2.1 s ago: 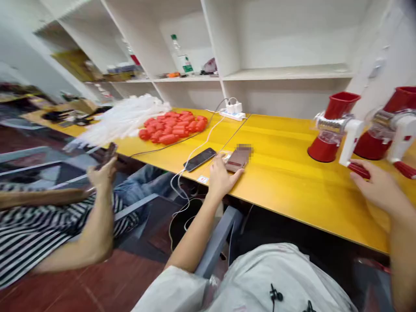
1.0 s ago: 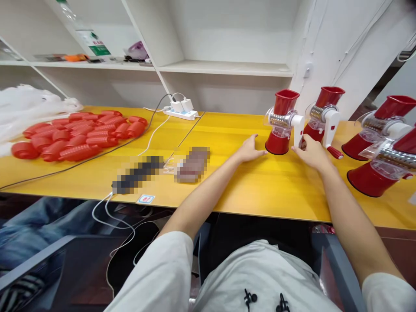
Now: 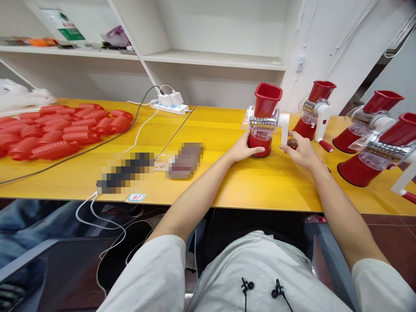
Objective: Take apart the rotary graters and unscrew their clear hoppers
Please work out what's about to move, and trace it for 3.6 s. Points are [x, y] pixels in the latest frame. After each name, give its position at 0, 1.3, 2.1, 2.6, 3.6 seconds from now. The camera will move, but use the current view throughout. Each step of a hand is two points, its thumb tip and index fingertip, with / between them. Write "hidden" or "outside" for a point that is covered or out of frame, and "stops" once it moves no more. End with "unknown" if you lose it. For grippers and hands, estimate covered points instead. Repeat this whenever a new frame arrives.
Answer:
white crank handle with red grip: [285, 133] [283, 136] [285, 145] [284, 146] [286, 141]
right hand: [279, 147]/[281, 136] [277, 149]/[279, 138] [300, 147]/[283, 147] [303, 127]/[290, 138] [327, 129]/[296, 136]

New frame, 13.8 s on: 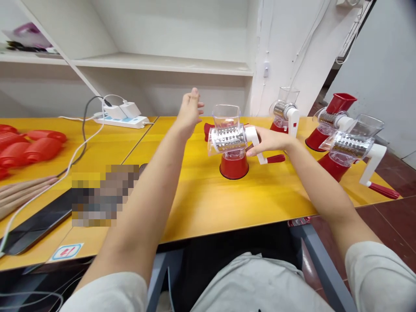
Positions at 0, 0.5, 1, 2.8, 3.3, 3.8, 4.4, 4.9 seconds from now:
rotary grater body with red base and clear hopper: [232, 152] [188, 142] [190, 137] stops
white crank handle with red grip: [259, 152] [207, 145] [181, 148] stops
metal grating drum: [228, 139] [177, 128] [180, 120] stops
red food pusher: [341, 103] [341, 103] [341, 103] hidden [331, 30] [255, 128] [259, 129] [261, 122]
left hand: [199, 87]/[204, 95] [146, 102]/[147, 104] unknown
right hand: [244, 153]/[236, 135] [185, 145]/[195, 134] [236, 131]/[235, 111] unknown

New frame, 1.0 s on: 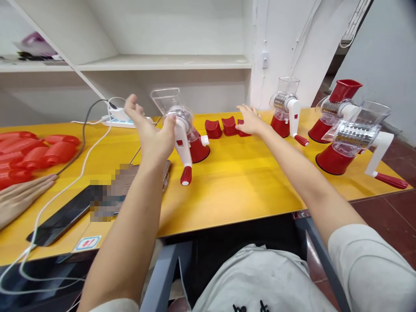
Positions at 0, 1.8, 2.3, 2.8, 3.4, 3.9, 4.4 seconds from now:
red food pusher: [344, 90] hidden [330, 10] [255, 123] [260, 123] [261, 115] [247, 127]

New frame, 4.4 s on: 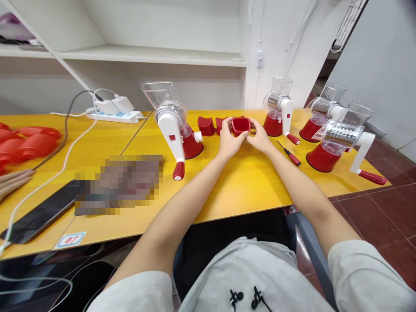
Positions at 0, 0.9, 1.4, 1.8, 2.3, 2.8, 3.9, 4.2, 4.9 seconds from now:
rotary grater body with red base and clear hopper: [184, 132] [184, 132] [184, 132] [179, 128] [203, 160] [209, 162] [209, 163] [211, 164] [216, 163]
white crank handle with red grip: [174, 141] [174, 141] [174, 141] [183, 146] [226, 174] [233, 176] [235, 178] [234, 180] [269, 157]
metal grating drum: [172, 114] [172, 114] [172, 114] [179, 117] [196, 144] [205, 147] [204, 149] [203, 150] [207, 149]
red food pusher: [240, 126] [232, 135] stops
left hand: [247, 133]/[234, 120] [236, 143]/[226, 124] [148, 101]/[76, 62] unknown
right hand: [241, 138]/[242, 122] [244, 147]/[237, 124] [226, 129]/[222, 126] [156, 129]/[178, 143] [221, 165]/[212, 168] [232, 164]/[221, 176] [230, 168]/[223, 173] [230, 175]/[224, 174] [260, 156]/[257, 154]

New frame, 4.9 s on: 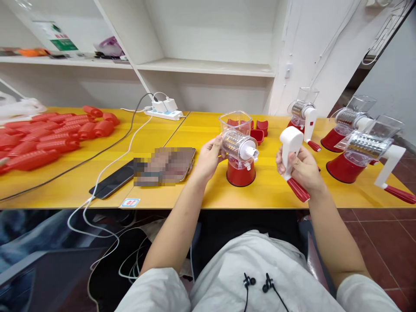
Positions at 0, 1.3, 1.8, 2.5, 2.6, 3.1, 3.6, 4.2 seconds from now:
rotary grater body with red base and clear hopper: [240, 158] [243, 162] [268, 158] [268, 157] [268, 157] [268, 154] stops
white crank handle with red grip: [290, 156] [258, 163] [294, 159] [295, 159] [294, 158] [289, 156] [322, 159] [235, 188]
metal grating drum: [237, 144] [228, 148] [226, 142] [213, 118] [215, 120] [221, 122] stops
left hand: [222, 134]/[223, 146] [234, 155]/[225, 129] [226, 154]/[214, 142] [219, 123]/[210, 119] [222, 130]/[210, 122] [227, 132]/[205, 121] [242, 153]/[240, 149] [222, 183]/[231, 176]
right hand: [284, 152]/[279, 152] [246, 168]/[255, 140] [278, 165]/[279, 136] [278, 165]/[279, 134] [277, 165]/[278, 135] [277, 161]/[277, 131] [302, 163]/[296, 147] [230, 207]/[231, 200]

